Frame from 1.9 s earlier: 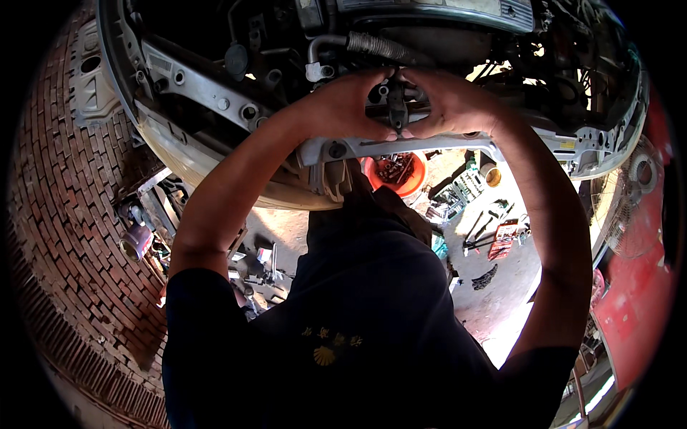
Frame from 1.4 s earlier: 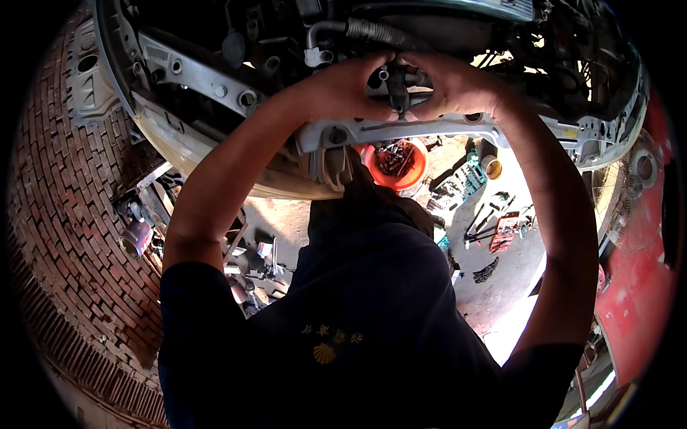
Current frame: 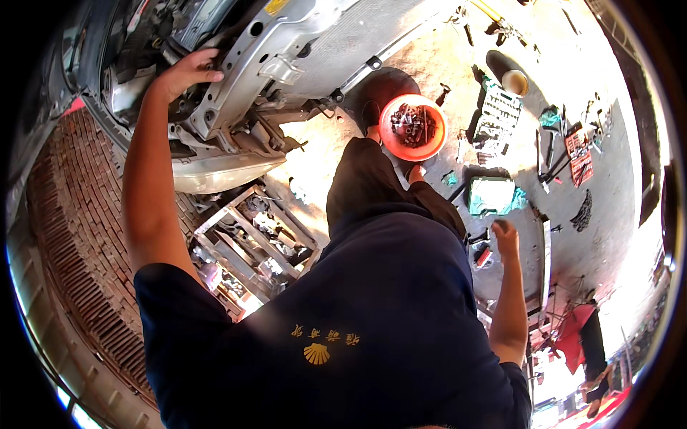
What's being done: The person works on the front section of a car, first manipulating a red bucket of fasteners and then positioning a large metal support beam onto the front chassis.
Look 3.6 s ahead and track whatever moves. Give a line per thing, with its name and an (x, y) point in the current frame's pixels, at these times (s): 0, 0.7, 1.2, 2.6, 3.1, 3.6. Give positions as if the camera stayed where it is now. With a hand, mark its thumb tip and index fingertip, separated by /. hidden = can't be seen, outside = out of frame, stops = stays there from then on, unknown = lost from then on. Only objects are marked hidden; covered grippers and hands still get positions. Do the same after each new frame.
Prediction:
left hand: (219, 75)/(218, 52) (210, 70)/(193, 56) (310, 164)/(306, 153) (274, 74)/(300, 60) (268, 70)/(293, 55) (342, 83)/(352, 87)
right hand: (494, 225)/(495, 222) (495, 209)/(494, 204) (496, 217)/(493, 217) (490, 213)/(487, 212) (488, 222)/(484, 223) (493, 205)/(489, 203)

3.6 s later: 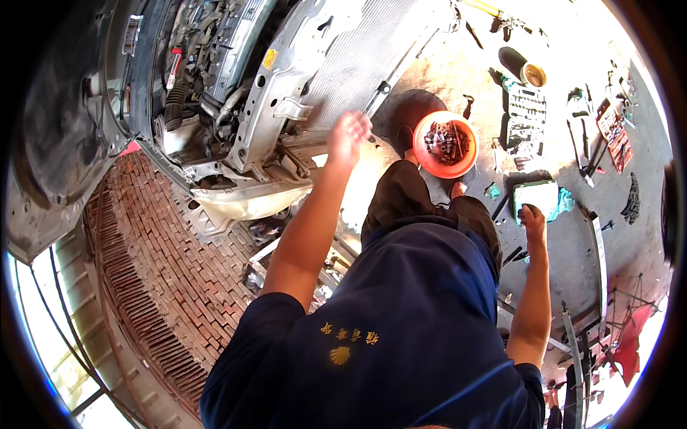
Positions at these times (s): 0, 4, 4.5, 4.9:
left hand: (349, 112)/(360, 113) (376, 188)/(373, 185) (369, 164)/(357, 150) (344, 93)/(307, 74)

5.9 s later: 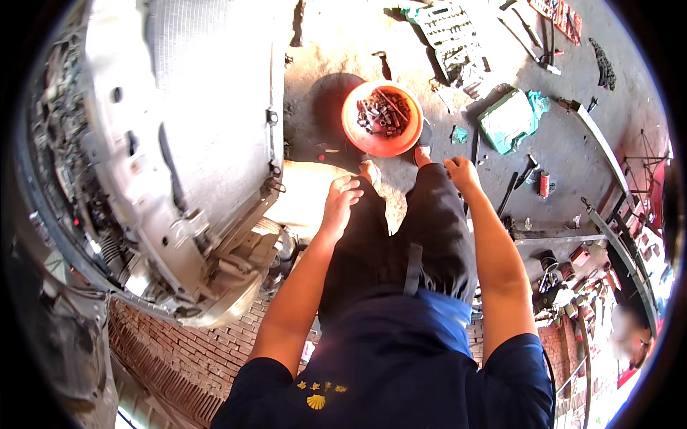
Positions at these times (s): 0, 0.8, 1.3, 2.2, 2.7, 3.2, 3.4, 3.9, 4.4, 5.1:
left hand: (350, 188)/(352, 182) (357, 143)/(362, 141) (343, 136)/(345, 133) (344, 133)/(344, 131) (346, 133)/(346, 130) (349, 133)/(350, 130) stops
right hand: (444, 160)/(447, 169) (388, 140)/(397, 137) (358, 130)/(371, 123) (397, 139)/(402, 140) (391, 136)/(392, 138) (401, 131)/(403, 132) (403, 127)/(405, 131) (382, 143)/(382, 148) (382, 144)/(379, 142) (381, 138)/(383, 141)

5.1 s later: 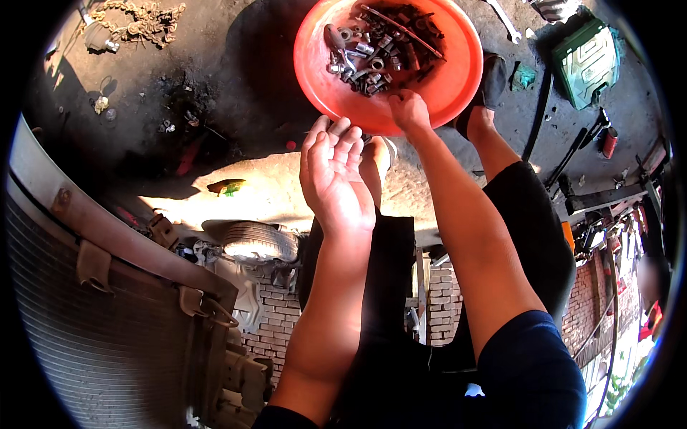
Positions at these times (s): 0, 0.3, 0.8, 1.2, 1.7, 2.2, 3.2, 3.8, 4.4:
small metal bolt: (308, 133) hidden hidden hidden hidden (308, 124) (309, 121) (329, 118) hidden
right hand: (389, 94)/(391, 96) (372, 85)/(385, 76) (375, 78)/(386, 70) (400, 68)/(427, 53) (389, 69)/(419, 55) (397, 49)/(431, 34) (389, 95)/(375, 66) (370, 79)/(349, 54) (368, 65)/(361, 44)

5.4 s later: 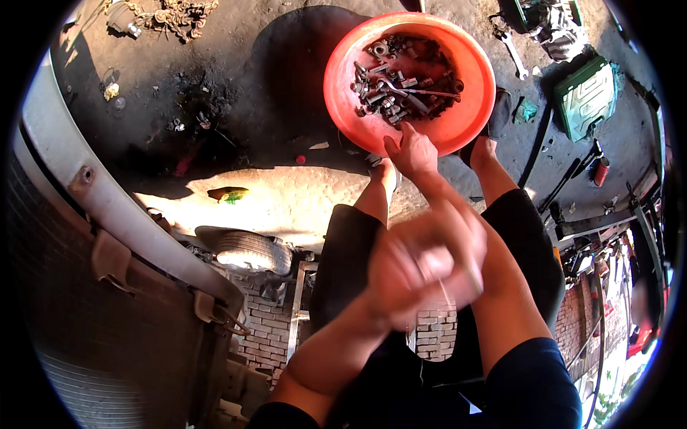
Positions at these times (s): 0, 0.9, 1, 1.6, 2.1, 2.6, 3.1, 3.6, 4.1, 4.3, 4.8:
left hand: (462, 274)/(456, 272) (492, 426)/(488, 396) (510, 412)/(492, 383) (520, 229)/(497, 247) (505, 213)/(487, 234) (476, 183)/(481, 210) (468, 195)/(470, 208) (457, 345)/(464, 313) outside outside unknown
right hand: (387, 138)/(400, 128) (391, 136)/(400, 125) (390, 137)/(395, 127) (390, 136)/(387, 118) (383, 114)/(391, 109) (393, 111)/(400, 103) (369, 99)/(378, 97) (465, 338)/(472, 323) unknown

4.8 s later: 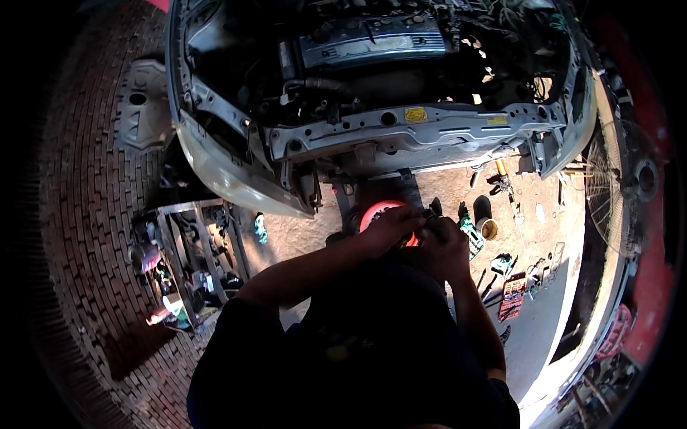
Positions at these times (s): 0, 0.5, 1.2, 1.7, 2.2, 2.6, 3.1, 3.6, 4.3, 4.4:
small dark bolt: (426, 220) (433, 214) (442, 209) hidden hidden hidden hidden hidden hidden hidden
left hand: (421, 221)/(420, 229) (429, 218)/(431, 218) (437, 216)/(436, 209) (460, 191)/(453, 202) (469, 191)/(471, 205) (503, 155)/(508, 156) (511, 138)/(513, 142) (517, 139)/(520, 147) stops
right hand: (426, 232)/(429, 224) (440, 217)/(436, 210) (446, 212)/(439, 214) (495, 194)/(496, 185) (533, 141)/(535, 136) (534, 149)/(530, 147) (535, 143)/(536, 138) (527, 135)/(528, 132) stops

